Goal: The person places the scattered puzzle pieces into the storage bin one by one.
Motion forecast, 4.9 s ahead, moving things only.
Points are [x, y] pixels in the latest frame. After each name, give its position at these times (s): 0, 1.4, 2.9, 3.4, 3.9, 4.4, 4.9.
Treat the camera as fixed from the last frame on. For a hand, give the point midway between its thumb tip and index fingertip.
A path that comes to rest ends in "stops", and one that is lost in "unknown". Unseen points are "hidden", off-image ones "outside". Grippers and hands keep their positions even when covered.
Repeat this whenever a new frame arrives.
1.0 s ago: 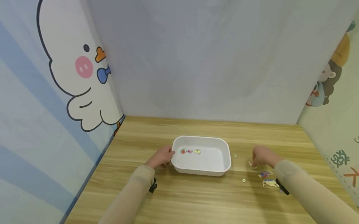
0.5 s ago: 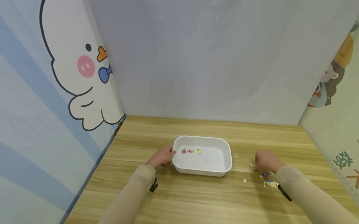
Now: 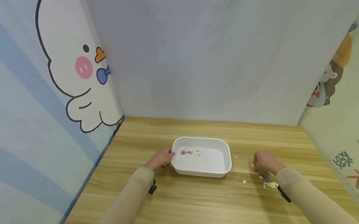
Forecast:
yellow cartoon puzzle piece: [252, 165] [245, 156] [212, 148] [208, 151] [207, 152] [205, 154] [204, 155]
right hand: [248, 165] [241, 152] [208, 143] [204, 145] [202, 147] stops

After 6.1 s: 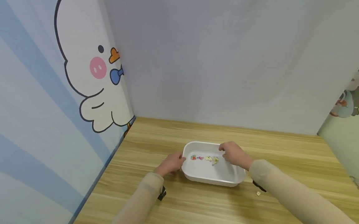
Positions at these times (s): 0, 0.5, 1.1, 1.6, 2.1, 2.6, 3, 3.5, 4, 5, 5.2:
small green puzzle piece: [249, 167] [249, 167] [249, 167] [249, 167] [249, 166] [248, 166] [247, 165] [254, 161] [252, 156] [232, 150] [229, 154]
right hand: [217, 150] [237, 148] [247, 157] [244, 164] [243, 163] [241, 163] [242, 162] [249, 159] [245, 152] [228, 147] [225, 149]

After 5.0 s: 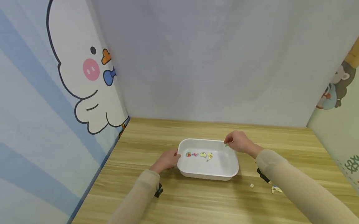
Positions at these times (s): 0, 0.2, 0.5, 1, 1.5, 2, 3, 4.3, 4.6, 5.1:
small green puzzle piece: [226, 145] [223, 148] [222, 152] [219, 153] [217, 155] [216, 157] hidden [217, 157] stops
right hand: [222, 142] [219, 144] [217, 148] [215, 150] [213, 152] [211, 154] [211, 154] [235, 149] [242, 151] [246, 156]

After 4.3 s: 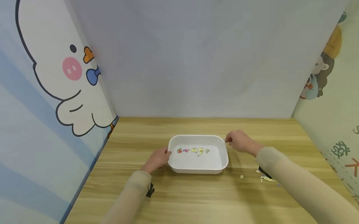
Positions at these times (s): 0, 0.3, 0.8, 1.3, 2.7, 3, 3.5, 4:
small pale yellow puzzle piece: [242, 177] [242, 177] [242, 177] [242, 177] [242, 177] [241, 176] [241, 175] [237, 153]
right hand: [224, 141] [230, 143] [234, 147] [234, 156] [235, 172] [235, 172] [235, 170] [230, 151]

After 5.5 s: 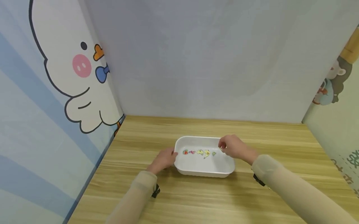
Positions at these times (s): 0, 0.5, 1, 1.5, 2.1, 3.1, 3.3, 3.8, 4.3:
right hand: [217, 147] [215, 147] [214, 149] [214, 149] [214, 147] [219, 144] [226, 143] [239, 146] [257, 160]

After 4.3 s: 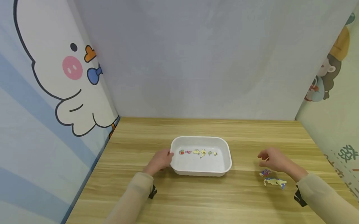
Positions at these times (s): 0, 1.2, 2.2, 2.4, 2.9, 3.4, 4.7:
purple puzzle piece: [265, 173] [265, 173] [261, 166] [258, 162] [240, 151] [220, 146] [189, 161]
right hand: [252, 158] [257, 169] [256, 162] [253, 159] [236, 149] [218, 144] [189, 157]

